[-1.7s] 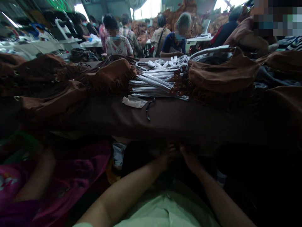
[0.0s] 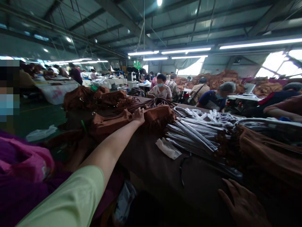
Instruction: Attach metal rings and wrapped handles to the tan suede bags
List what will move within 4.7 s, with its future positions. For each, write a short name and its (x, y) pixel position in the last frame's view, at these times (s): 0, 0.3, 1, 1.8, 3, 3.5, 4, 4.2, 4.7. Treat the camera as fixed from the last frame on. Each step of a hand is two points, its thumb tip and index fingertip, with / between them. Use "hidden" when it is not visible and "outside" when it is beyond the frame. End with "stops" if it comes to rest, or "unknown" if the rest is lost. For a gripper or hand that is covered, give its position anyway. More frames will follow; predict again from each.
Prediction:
tan suede fringed bag with metal rings: (157, 115) (159, 114) (205, 148) (210, 147) outside outside outside outside outside
left hand: (149, 114)/(146, 110) (151, 109)/(150, 108) (254, 148)/(240, 150) (173, 133)/(172, 130) unknown

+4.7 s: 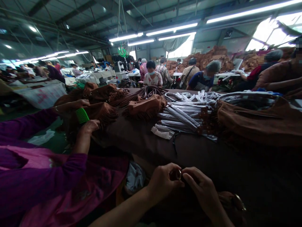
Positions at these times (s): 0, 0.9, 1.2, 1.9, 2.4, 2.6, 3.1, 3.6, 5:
tan suede fringed bag with metal rings: (191, 213) (188, 210) (191, 212) (190, 207) hidden hidden hidden hidden (187, 210)
white-wrapped bag handle: hidden hidden hidden hidden hidden hidden hidden (187, 121) (202, 208)
left hand: (187, 185)/(183, 171) (188, 200)/(181, 166) (189, 198)/(182, 168) (188, 197)/(183, 168) (145, 153)/(149, 147) (115, 122)/(114, 130) (100, 131)/(116, 131) (153, 158)/(157, 153) (178, 186)/(180, 177)
right hand: (183, 173)/(181, 175) (181, 177)/(176, 175) (180, 183)/(178, 175) (181, 181)/(178, 173) (178, 136)/(178, 137) (171, 117)/(173, 119) (165, 108)/(166, 106) (170, 109)/(171, 111) (180, 182)/(186, 196)

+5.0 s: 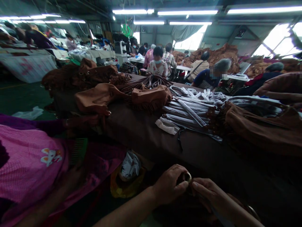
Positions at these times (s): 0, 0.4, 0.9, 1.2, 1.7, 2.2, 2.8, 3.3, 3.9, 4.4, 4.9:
tan suede fringed bag with metal rings: (198, 211) (197, 214) (198, 212) (196, 213) (196, 213) (195, 217) (196, 219) (198, 218) (199, 220) (199, 221) outside
white-wrapped bag handle: (215, 211) hidden hidden hidden hidden hidden hidden outside outside outside outside
left hand: (188, 185)/(191, 177) (188, 184)/(187, 170) (189, 190)/(190, 174) (189, 188)/(191, 173) (186, 185)/(190, 179) (187, 188)/(192, 184) (189, 192)/(195, 181) (198, 206)/(197, 181) (199, 210)/(201, 195) (199, 191)/(193, 188) (197, 205)/(191, 198)
right hand: (191, 182)/(194, 196) (193, 183)/(196, 196) (194, 184)/(195, 196) (191, 181)/(193, 194) (197, 184)/(201, 198) (194, 191)/(198, 207) (195, 194)/(200, 210) (195, 192)/(202, 208) (199, 190)/(204, 207) (200, 193)/(207, 209) (200, 198)/(209, 215)

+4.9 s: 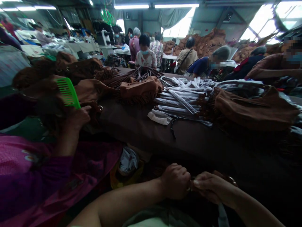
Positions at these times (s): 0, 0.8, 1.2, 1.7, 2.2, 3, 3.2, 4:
tan suede fringed bag with metal rings: (193, 207) (199, 209) (202, 212) (198, 204) (207, 198) (213, 199) (214, 202) (201, 198)
white-wrapped bag handle: (222, 213) (236, 221) outside (197, 177) (229, 178) (176, 162) (174, 166) (173, 154)
left hand: (191, 187)/(185, 181) (202, 195)/(189, 184) (211, 205)/(201, 188) (190, 173)/(185, 170) (199, 156)/(189, 136) (254, 178)/(234, 174) (256, 184)/(231, 178) (232, 181)/(224, 178)
right hand: (192, 180)/(201, 193) (208, 175)/(199, 191) (206, 173)/(195, 175) (205, 186)/(195, 174) (273, 216)/(268, 221) (252, 199)/(234, 180) (251, 200)/(235, 178) (225, 184)/(222, 175)

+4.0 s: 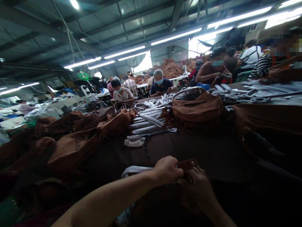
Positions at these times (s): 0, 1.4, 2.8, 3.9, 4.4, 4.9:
white-wrapped bag handle: (134, 171) (129, 179) (132, 168) (140, 167) (137, 168) (131, 166)
left hand: (181, 173)/(177, 173) (182, 175)/(177, 170) (186, 173)/(180, 171) (186, 179)/(181, 169) (184, 175)/(179, 170) (182, 169)/(177, 164)

